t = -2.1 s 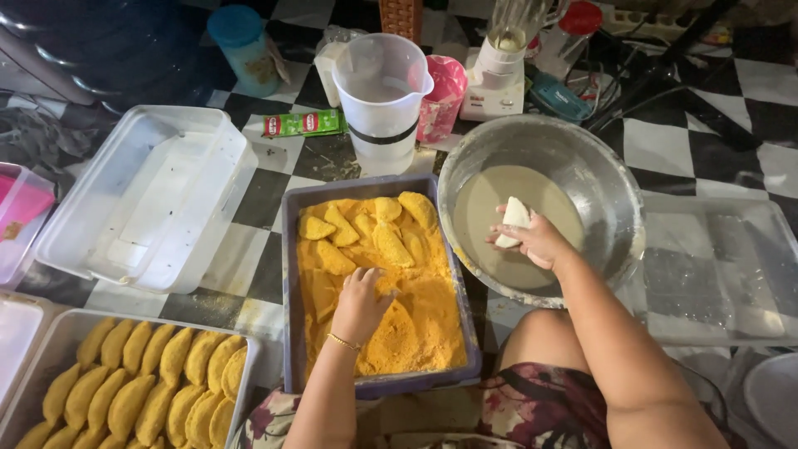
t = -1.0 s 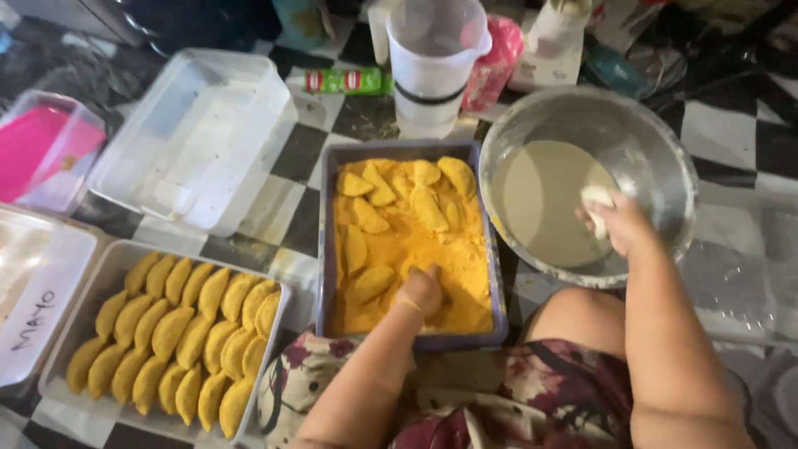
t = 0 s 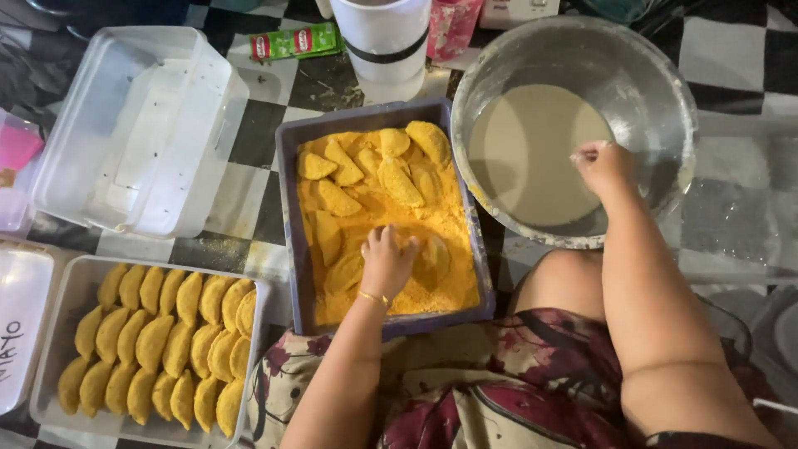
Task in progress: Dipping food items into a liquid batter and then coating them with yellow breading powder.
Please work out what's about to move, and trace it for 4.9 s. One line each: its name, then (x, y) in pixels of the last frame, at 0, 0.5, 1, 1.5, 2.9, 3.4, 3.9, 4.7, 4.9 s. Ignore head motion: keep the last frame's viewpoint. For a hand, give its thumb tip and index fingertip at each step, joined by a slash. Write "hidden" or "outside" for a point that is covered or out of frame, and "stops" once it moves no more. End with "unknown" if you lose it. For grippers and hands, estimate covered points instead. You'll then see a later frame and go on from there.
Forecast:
half-moon pastry: (400, 182) (400, 182) (400, 182) (400, 182) (413, 202) stops
left hand: (423, 245)/(406, 238) (448, 290)/(432, 255) (363, 250)/(328, 216) (411, 206)/(382, 176) (405, 196)/(404, 193) stops
right hand: (578, 161)/(583, 153) (528, 195)/(523, 189) (557, 175)/(587, 162) (540, 185)/(546, 179) (556, 147)/(582, 138) (485, 151)/(488, 144) (542, 140)/(552, 138) (518, 161)/(520, 150) (519, 195)/(513, 183)

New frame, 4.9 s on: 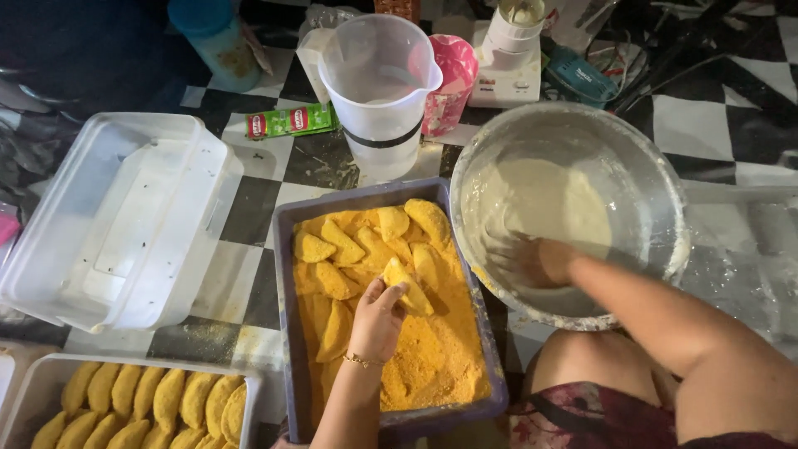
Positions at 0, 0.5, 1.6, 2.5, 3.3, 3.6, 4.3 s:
half-moon pastry: (407, 286) (415, 277) (440, 281) (454, 283) (418, 331) (419, 336) (386, 296)
left hand: (405, 283)/(396, 270) (418, 287)/(404, 270) (449, 303)/(440, 290) (457, 306)/(448, 287) (412, 333)/(414, 323) (425, 365)/(424, 334) (359, 364)/(361, 347)
right hand: (517, 272)/(509, 258) (492, 259)/(493, 245) (553, 260)/(555, 244) (488, 284)/(465, 270) (553, 252)/(538, 226) (548, 254)/(534, 232) (596, 250)/(606, 231)

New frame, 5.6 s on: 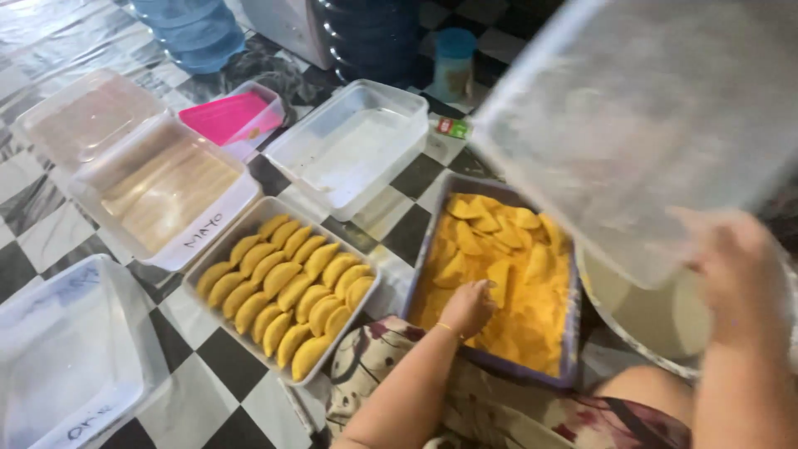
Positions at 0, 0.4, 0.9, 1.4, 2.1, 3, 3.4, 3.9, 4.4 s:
clear rectangular plastic tub: (642, 131) (399, 102) (390, 121) stops
half-moon pastry: (499, 279) (504, 269) (511, 253) (518, 276) (509, 275) hidden hidden (528, 307) (524, 301)
left hand: (491, 310)/(489, 287) (510, 278)/(504, 272) (508, 273)/(504, 255) (496, 294)/(501, 262) (521, 294)/(502, 285) (516, 290)/(498, 282) (516, 301)/(502, 302) (522, 319)/(520, 301) (520, 322)/(508, 294)
right hand: (702, 224)/(697, 227) (427, 119)/(440, 123) (499, 138)/(503, 119) (668, 260)/(679, 251) (681, 287)/(687, 282) (680, 287)/(684, 282) (674, 281)/(678, 279) (673, 284)/(677, 280) (677, 275)/(678, 271)

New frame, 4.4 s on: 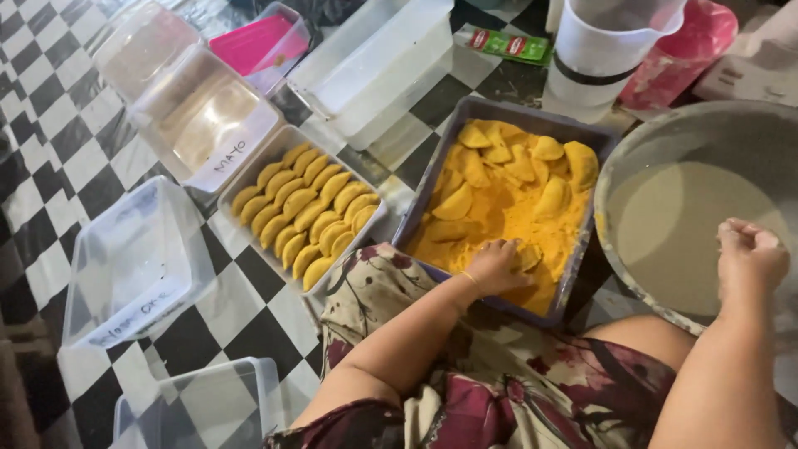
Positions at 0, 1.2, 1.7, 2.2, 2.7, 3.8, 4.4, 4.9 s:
half-moon pastry: (526, 256) (492, 229) (326, 162) (329, 160) (333, 170) (333, 170) (333, 170) hidden
half-moon pastry: (454, 202) (454, 202) (454, 202) (454, 202) (459, 204) (439, 206) (434, 219) (339, 158)
left hand: (524, 277)/(517, 247) (483, 237)/(493, 224) (330, 179)/(320, 160) (331, 176)/(323, 172) (462, 209)/(468, 191) (447, 212)/(435, 198) (437, 234)/(438, 234) (334, 166)/(326, 153)
right hand: (731, 230)/(733, 225) (715, 245)/(721, 242) (741, 253)/(739, 251) (752, 265)/(750, 264) (730, 255)/(734, 254) (732, 254)/(735, 250) (728, 248)/(730, 246) (752, 264)/(752, 257)

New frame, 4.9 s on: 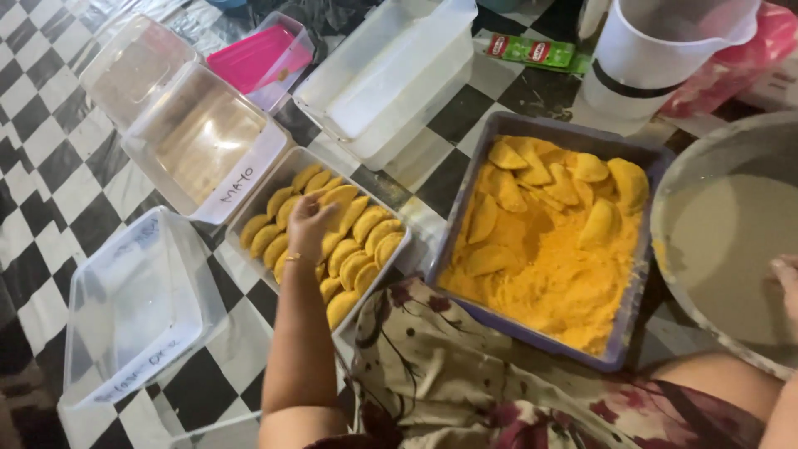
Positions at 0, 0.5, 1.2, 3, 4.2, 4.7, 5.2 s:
half-moon pastry: (338, 198) (314, 202) (336, 213) hidden hidden hidden hidden
half-moon pastry: (483, 218) (483, 218) (483, 218) (470, 224) (464, 237) (303, 174) (293, 163)
left hand: (333, 207)/(323, 193) (312, 201)/(305, 198) (478, 284)/(475, 261) (469, 228)/(468, 211) (469, 250)/(479, 232) (307, 180)/(286, 168) (295, 167)/(269, 152)
right hand: (780, 267)/(778, 259) (757, 268)/(756, 258) (758, 267)/(759, 259) (754, 275)/(762, 269) (746, 255)/(754, 251) unknown

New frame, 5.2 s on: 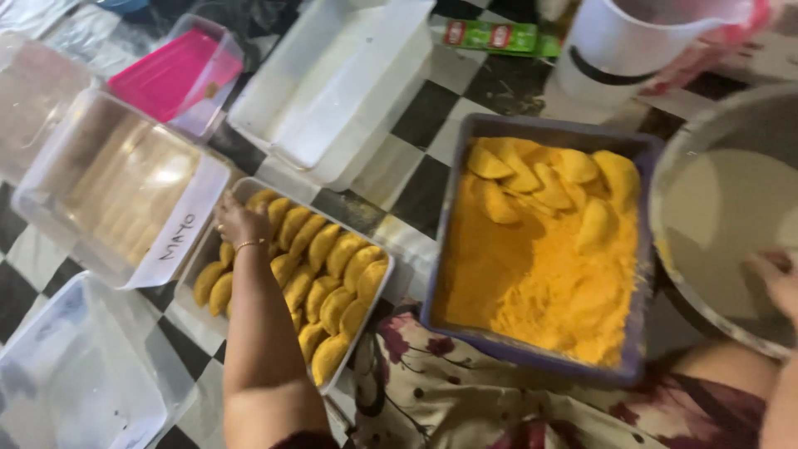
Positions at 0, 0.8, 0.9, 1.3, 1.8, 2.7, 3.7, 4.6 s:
half-moon pastry: (258, 200) (281, 247) stops
half-moon pastry: hidden (558, 310) (566, 305) (572, 297) (544, 295) (332, 365) (333, 358) (341, 394)
half-moon pastry: (497, 205) (497, 205) (497, 205) (497, 205) (497, 205) (497, 205) (497, 205) (529, 249)
left hand: (262, 204)/(228, 191) (529, 307)/(514, 288) (533, 302)/(520, 284) (530, 275)/(528, 259) (525, 301)/(533, 278) (335, 357)/(320, 340) (344, 358)/(323, 337) (526, 245)/(531, 237)
right hand: (751, 258)/(756, 255) (759, 270)/(758, 260) (764, 269)/(760, 261) (764, 271)/(761, 262) (749, 261)/(744, 255) (727, 259)/(727, 253) (744, 267)/(740, 261) (762, 271)/(755, 264)

